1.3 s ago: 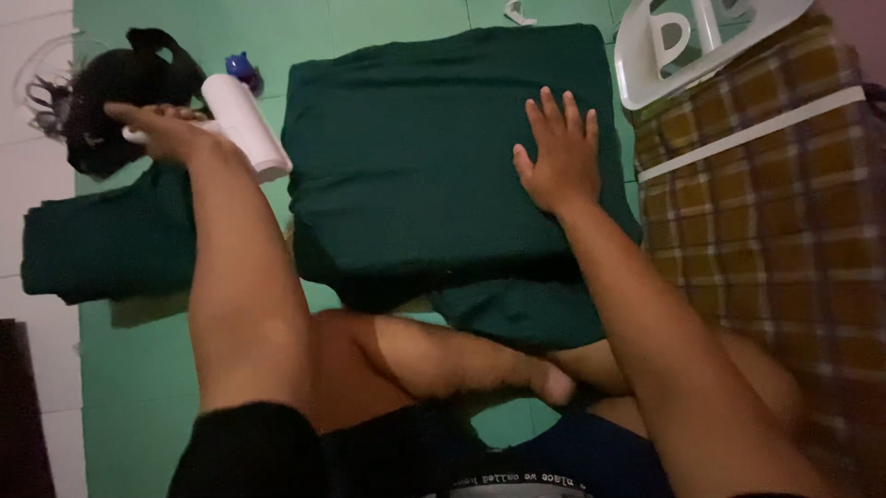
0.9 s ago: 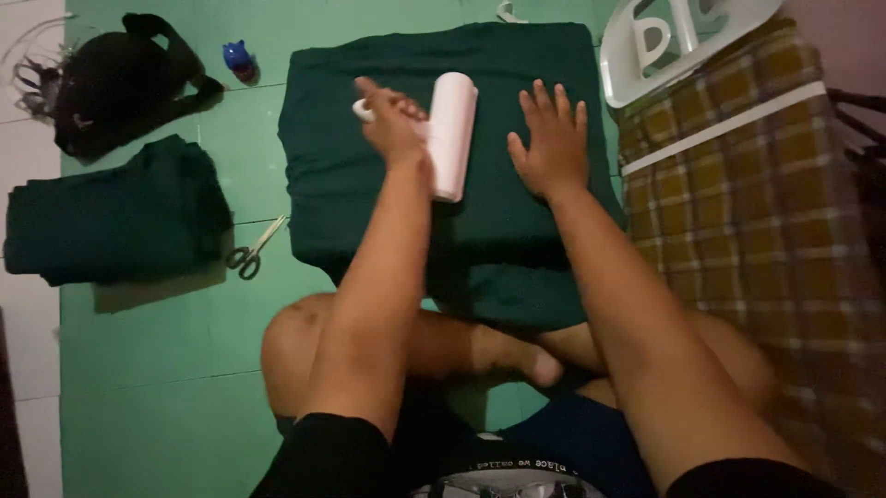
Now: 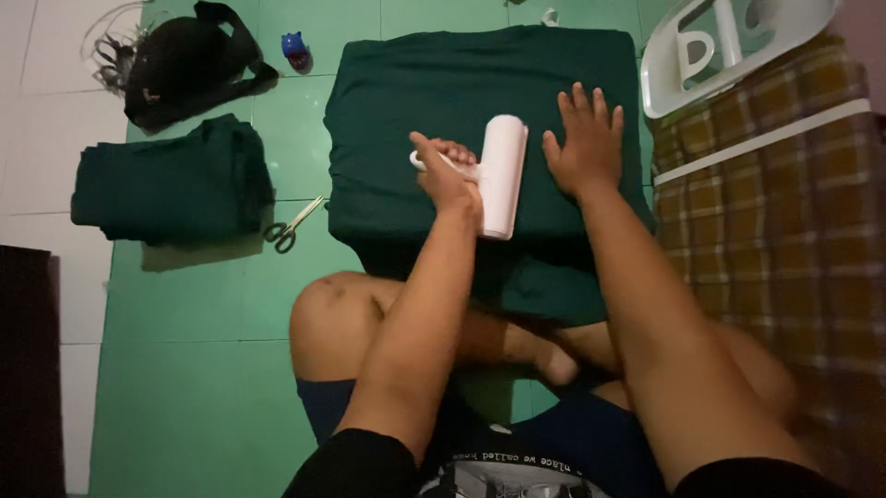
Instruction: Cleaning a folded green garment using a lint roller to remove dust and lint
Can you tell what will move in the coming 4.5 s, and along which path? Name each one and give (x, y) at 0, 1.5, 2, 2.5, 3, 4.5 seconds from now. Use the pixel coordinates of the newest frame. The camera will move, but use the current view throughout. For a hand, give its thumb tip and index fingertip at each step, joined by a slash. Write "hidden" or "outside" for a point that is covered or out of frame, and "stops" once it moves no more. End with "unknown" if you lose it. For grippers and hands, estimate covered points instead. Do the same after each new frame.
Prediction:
white lint roller: (494, 176) (273, 278) stops
left hand: (412, 134)/(440, 149) (343, 211)/(333, 205) (339, 223)/(333, 218) (337, 223)/(333, 220) (332, 217)/(330, 215) (310, 78)/(317, 87)
right hand: (546, 133)/(562, 93) (638, 231)/(637, 224) (642, 218)/(650, 211) (673, 217)/(684, 210) (662, 212)/(675, 205) (708, 80)/(701, 78)

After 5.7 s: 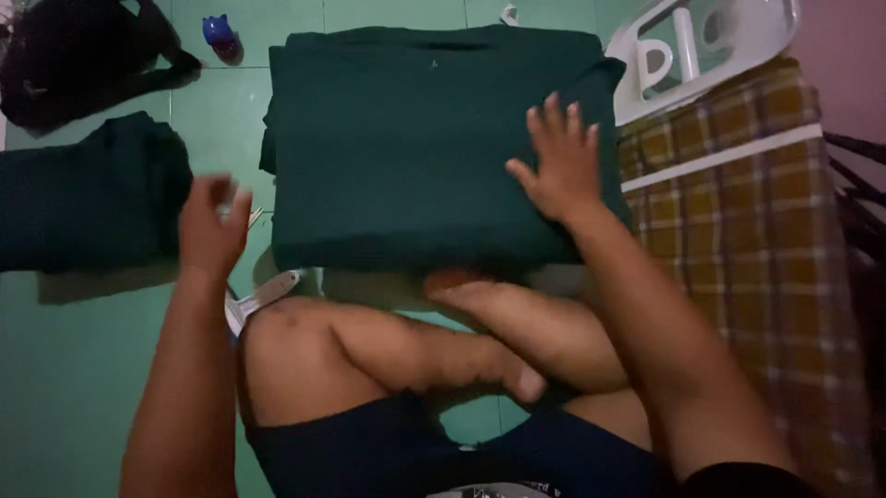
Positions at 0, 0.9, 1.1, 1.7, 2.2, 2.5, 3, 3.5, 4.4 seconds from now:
white lint roller: (244, 307) (244, 307) outside (299, 289) (515, 131) (520, 138) (434, 89) (568, 92) (553, 117)
left hand: (247, 195)/(231, 181) (244, 345)/(156, 339) (244, 363)/(196, 370) (344, 259)/(238, 209) (513, 152)/(505, 121) (429, 138)/(430, 80) (376, 94)/(368, 70) (384, 98)/(373, 69) (393, 98)/(382, 73)
right hand: (509, 162)/(530, 108) (494, 232)/(524, 190) (491, 209)/(523, 167) (494, 205)/(490, 190) (604, 147)/(563, 155) (589, 141)/(572, 136) (490, 77)/(481, 76) (644, 91)/(635, 97) (625, 103)/(613, 102)

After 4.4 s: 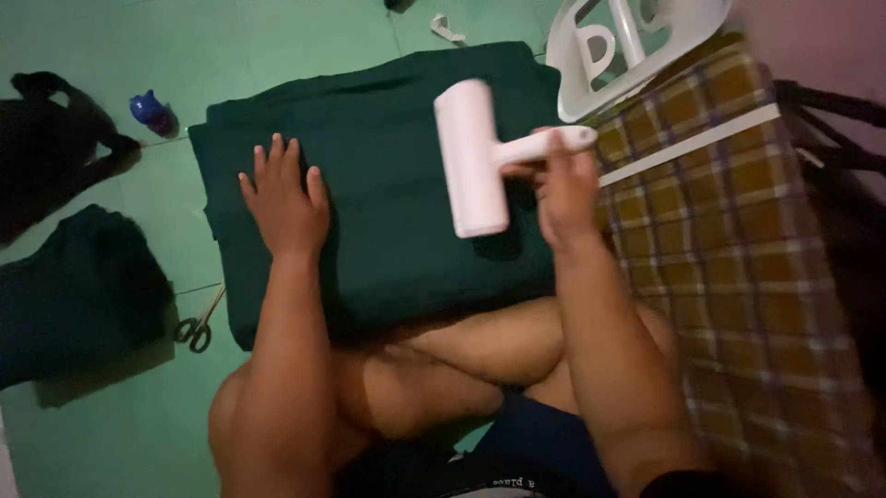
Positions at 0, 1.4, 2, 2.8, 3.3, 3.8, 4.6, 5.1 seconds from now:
white lint roller: (480, 158) (437, 195) (552, 175) (487, 191) (517, 120) (576, 105) (537, 118) (502, 118)
right hand: (551, 131)/(540, 130) (500, 171)/(503, 174) (615, 140)/(627, 142) (545, 164)/(546, 163) (599, 101)/(595, 99) (659, 86)/(673, 78) (621, 102)/(610, 104) (569, 104)/(571, 103)

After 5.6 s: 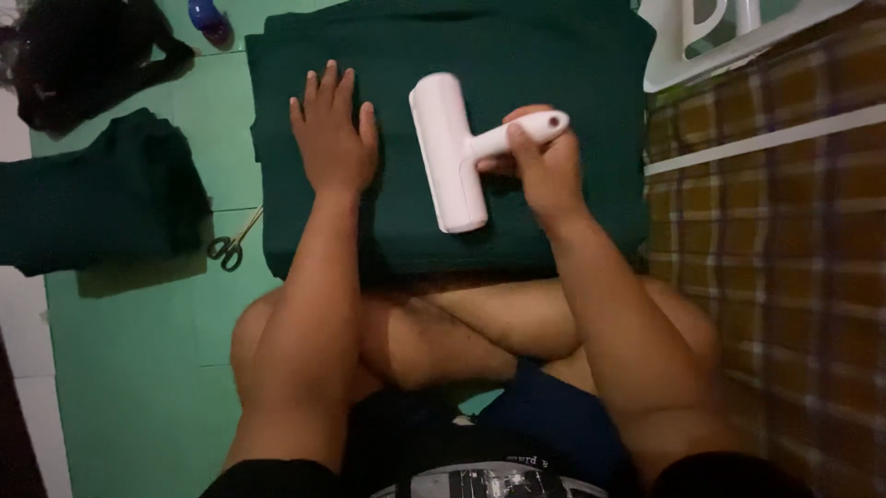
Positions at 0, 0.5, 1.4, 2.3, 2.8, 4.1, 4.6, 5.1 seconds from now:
white lint roller: (457, 152) (623, 122) (563, 201) (647, 186) (656, 194) (554, 166) (562, 162) (575, 157)
dark green garment: (451, 141) (451, 141) (451, 141) (451, 141) (451, 141) (451, 141) (451, 141) (436, 128)
left hand: (366, 104)/(351, 71) (357, 108)/(358, 83) (418, 221)/(402, 172) (404, 272)/(385, 230) (399, 267)/(390, 222) (420, 141)/(408, 96) (418, 166)/(399, 117) (303, 182)/(266, 170)
right hand: (511, 128)/(512, 122) (731, 113)/(748, 115) (647, 193)/(650, 191) (748, 174)/(745, 168) (783, 210)/(732, 202) (642, 152)/(621, 151) (648, 152)/(629, 147) (638, 151)/(639, 142)

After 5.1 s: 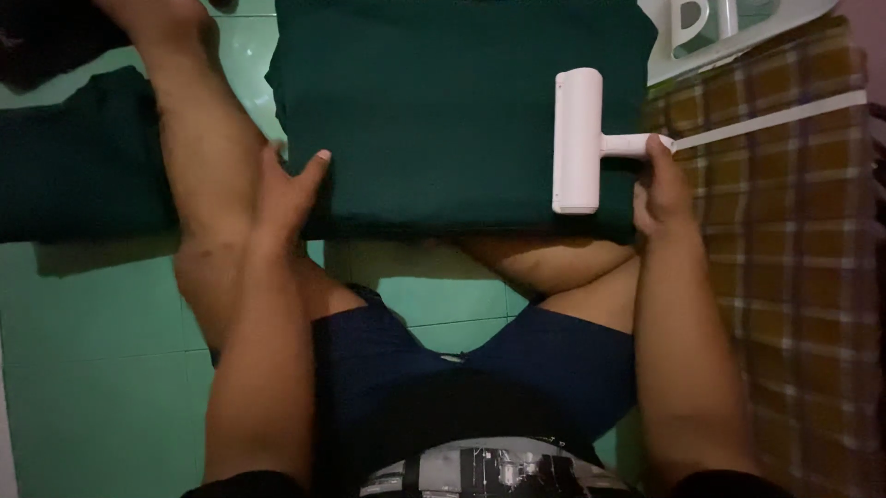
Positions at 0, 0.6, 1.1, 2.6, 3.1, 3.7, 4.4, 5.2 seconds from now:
white lint roller: (586, 141) (590, 186) (580, 187) (576, 191) (582, 243) (587, 248) (588, 263) (502, 229)
dark green garment: (460, 108) (465, 155) (467, 154) (468, 181) (471, 218) (469, 232) (469, 249) (475, 249)
left hand: (328, 153)/(283, 141) (333, 193)/(319, 214) (315, 185)/(308, 201) (324, 232)/(311, 229) (323, 275)/(298, 269) (338, 289)/(327, 296) (339, 311)/(317, 304) (453, 304)/(432, 266)
right hand: (645, 134)/(640, 129) (647, 175)/(644, 178) (645, 174)/(641, 177) (647, 177)/(634, 168) (652, 229)/(645, 227) (649, 234)/(643, 228) (656, 254)/(649, 250) (558, 212)/(552, 208)

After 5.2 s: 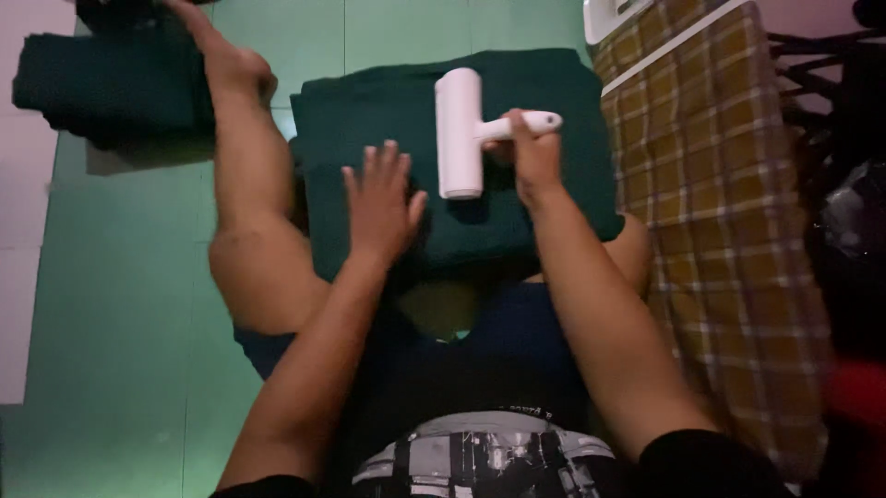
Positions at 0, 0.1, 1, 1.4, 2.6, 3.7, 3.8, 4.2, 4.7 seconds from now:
white lint roller: (467, 134) (459, 127) (502, 121) (465, 128) (490, 111) (499, 124) (499, 124) (495, 119) (502, 114)
stack of folded green garments: (118, 89) (118, 89) (118, 89) (118, 89) hidden (90, 87) (88, 91) (89, 171) (130, 172)
left hand: (424, 193)/(406, 157) (436, 190)/(418, 152) (406, 189)/(386, 149) (406, 188)/(387, 151) unknown
right hand: (511, 112)/(509, 116) (497, 102)/(500, 109) (537, 92)/(538, 101) (513, 97)/(521, 102) (539, 85)/(533, 95) (543, 96)/(540, 104) (542, 94)/(539, 104) (543, 95)/(540, 103) (551, 94)/(552, 98)

